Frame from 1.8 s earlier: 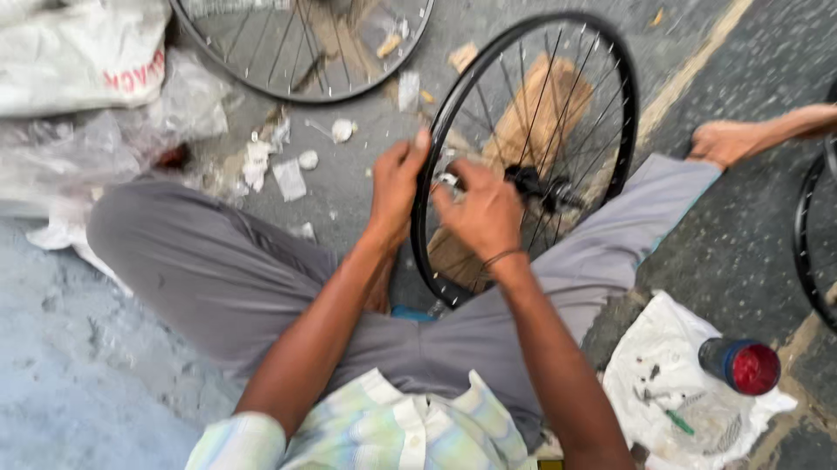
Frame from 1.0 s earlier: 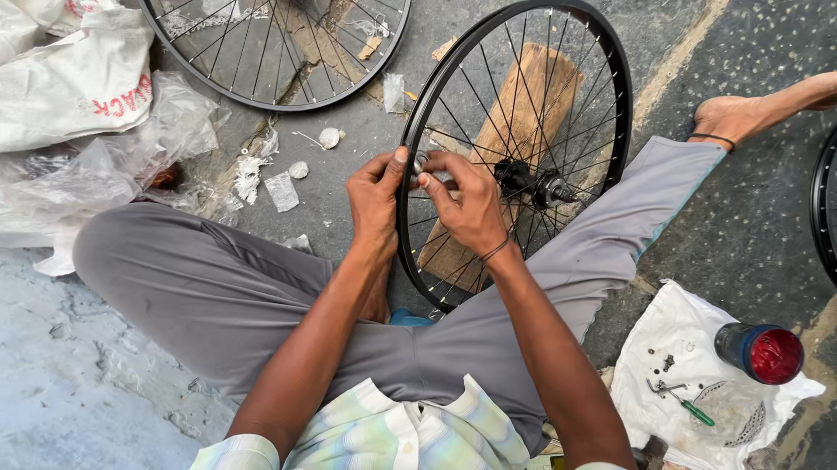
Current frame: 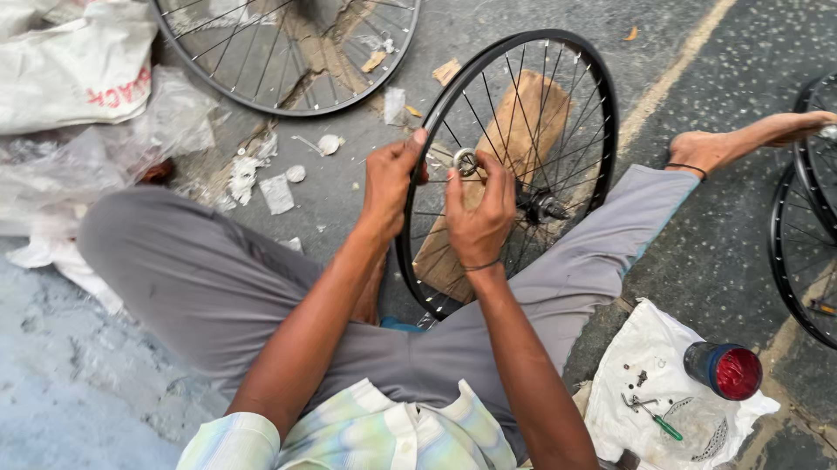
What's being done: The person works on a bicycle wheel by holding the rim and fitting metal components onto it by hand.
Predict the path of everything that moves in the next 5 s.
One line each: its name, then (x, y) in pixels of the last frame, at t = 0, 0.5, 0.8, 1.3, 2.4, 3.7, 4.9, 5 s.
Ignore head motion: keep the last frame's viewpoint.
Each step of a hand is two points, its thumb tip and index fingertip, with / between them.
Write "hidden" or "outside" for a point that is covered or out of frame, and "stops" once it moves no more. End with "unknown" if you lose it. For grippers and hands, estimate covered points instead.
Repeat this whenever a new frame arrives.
black spoked bicycle wheel: (507, 178) (519, 180) (521, 175) (522, 171) (526, 171) (524, 170) stops
round silver spoke wrench: (466, 162) (440, 179) (440, 175) (445, 172) (443, 169) (432, 180) (440, 180) (441, 178)
left hand: (420, 133)/(423, 165) (419, 162)/(430, 183) (418, 159)/(429, 179) (423, 155)/(434, 175) (422, 152)/(434, 172) (413, 165)/(423, 183) (419, 165)/(436, 175) (419, 161)/(441, 170)
right hand: (456, 172)/(479, 155) (438, 189)/(434, 170) (432, 188)/(433, 165) (438, 183)/(457, 165) (447, 168)/(455, 157) (429, 182)/(442, 175) (438, 199)/(446, 187) (440, 188)/(451, 169)

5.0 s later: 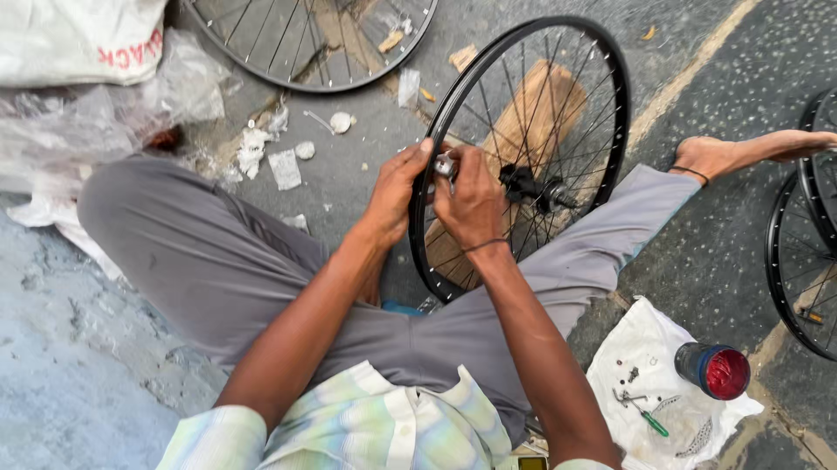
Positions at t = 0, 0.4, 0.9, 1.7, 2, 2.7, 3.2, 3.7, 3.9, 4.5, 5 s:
left hand: (424, 147)/(444, 157) (428, 145)/(447, 155) (425, 144)/(429, 157) (425, 147)/(433, 162) (426, 125)/(427, 154) (424, 140)/(438, 149) (428, 140)/(437, 146) (427, 140)/(439, 147) (426, 143)/(439, 156) (428, 144)/(444, 153) (426, 139)/(432, 160)
right hand: (443, 175)/(454, 156) (449, 171)/(455, 155) (441, 178)/(443, 152) (438, 179)/(446, 153) (446, 179)/(455, 178) (440, 174)/(442, 165) (445, 164)/(457, 151) (440, 166)/(450, 159) (444, 155)/(453, 137) (443, 169)/(453, 161) (440, 160)/(451, 148)

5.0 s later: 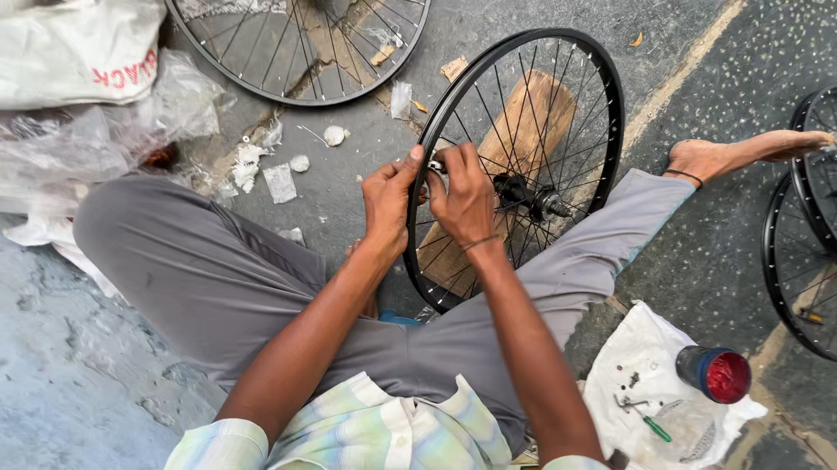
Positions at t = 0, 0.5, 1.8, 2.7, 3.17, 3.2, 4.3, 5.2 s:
round silver spoke wrench: (437, 164) (460, 175) (438, 167) (444, 178) (428, 176) (427, 177) (436, 178) (433, 182)
left hand: (416, 150)/(423, 170) (412, 158)/(423, 183) (417, 146)/(427, 167) (412, 157)/(417, 186) (409, 162)/(417, 175) (408, 162)/(417, 173) (413, 167)/(415, 174) (412, 167)/(421, 185)
right hand: (431, 171)/(441, 158) (452, 184)/(469, 168) (432, 184)/(433, 157) (441, 185)/(451, 169) (422, 183)/(415, 168) (420, 186)/(416, 166) (440, 184)/(445, 170) (428, 199)/(441, 181)

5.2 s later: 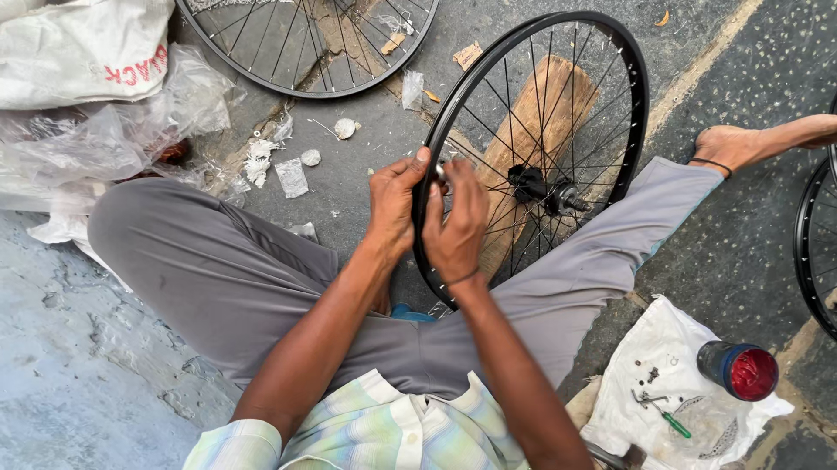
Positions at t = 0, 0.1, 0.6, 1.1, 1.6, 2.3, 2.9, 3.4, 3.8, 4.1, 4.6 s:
left hand: (421, 155)/(431, 174) (415, 140)/(418, 178) (417, 156)/(427, 175) (417, 152)/(432, 172) (422, 148)/(431, 176) (419, 144)/(424, 161) (413, 146)/(422, 157) (421, 149)/(433, 146) (423, 146)/(433, 158) (423, 147)/(432, 163) (424, 148)/(437, 158)
right hand: (437, 189)/(451, 169) (435, 179)/(443, 169) (444, 198)/(453, 163) (437, 181)/(451, 164) (447, 170)/(448, 158) (436, 173)/(444, 166) (441, 180)/(444, 140) (443, 175)/(444, 162) (444, 161)/(454, 142) (449, 167)/(450, 148) (439, 180)/(450, 165)

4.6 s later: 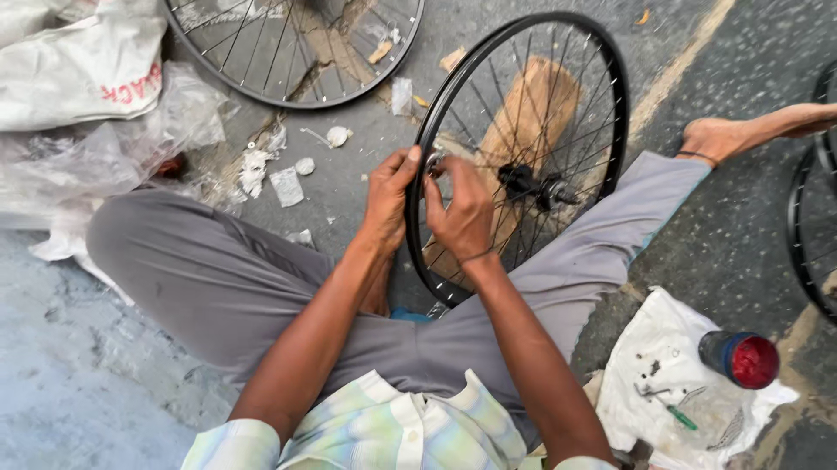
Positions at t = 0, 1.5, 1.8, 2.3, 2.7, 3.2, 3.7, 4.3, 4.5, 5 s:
left hand: (416, 151)/(429, 160) (410, 147)/(421, 158) (415, 152)/(426, 167) (412, 149)/(422, 160) (416, 151)/(431, 166) (412, 141)/(426, 159) (411, 148)/(434, 157) (418, 146)/(427, 157) (418, 132)/(426, 156) (406, 159)/(418, 171)
right hand: (431, 181)/(442, 165) (430, 177)/(432, 152) (427, 187)/(438, 169) (438, 176)/(447, 155) (447, 166)/(451, 153) (433, 176)/(438, 144) (434, 174)/(445, 158) (440, 171)/(448, 165) (436, 174)/(443, 174) (431, 190)/(423, 162)

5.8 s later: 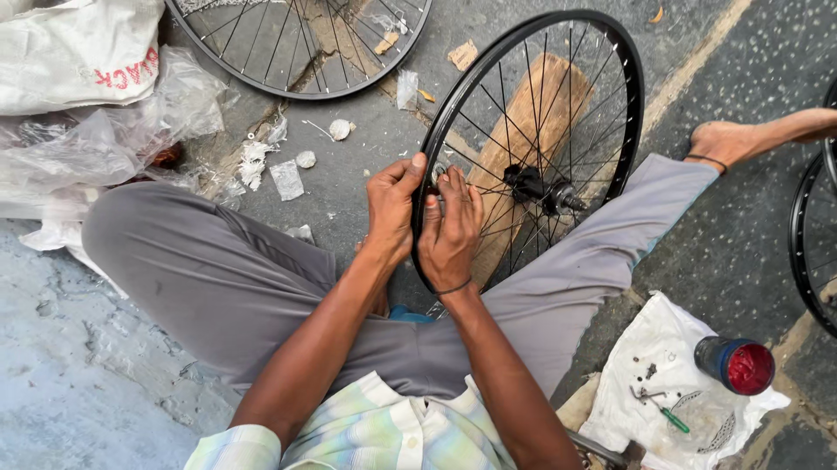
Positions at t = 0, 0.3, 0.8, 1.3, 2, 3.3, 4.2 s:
round silver spoke wrench: (439, 175) (450, 172) (445, 168) (443, 164) (439, 162) (448, 144) (445, 165)
left hand: (419, 157)/(430, 174) (420, 119)/(430, 140) (421, 150)/(433, 170) (421, 149)/(432, 170) (416, 148)/(420, 167) (422, 139)/(432, 159) (406, 114)/(424, 147)
right hand: (430, 194)/(443, 173) (448, 179)/(456, 171) (435, 182)/(432, 156) (445, 184)/(452, 153) (431, 182)/(448, 158) (446, 162)/(456, 145) (443, 172)/(450, 163)

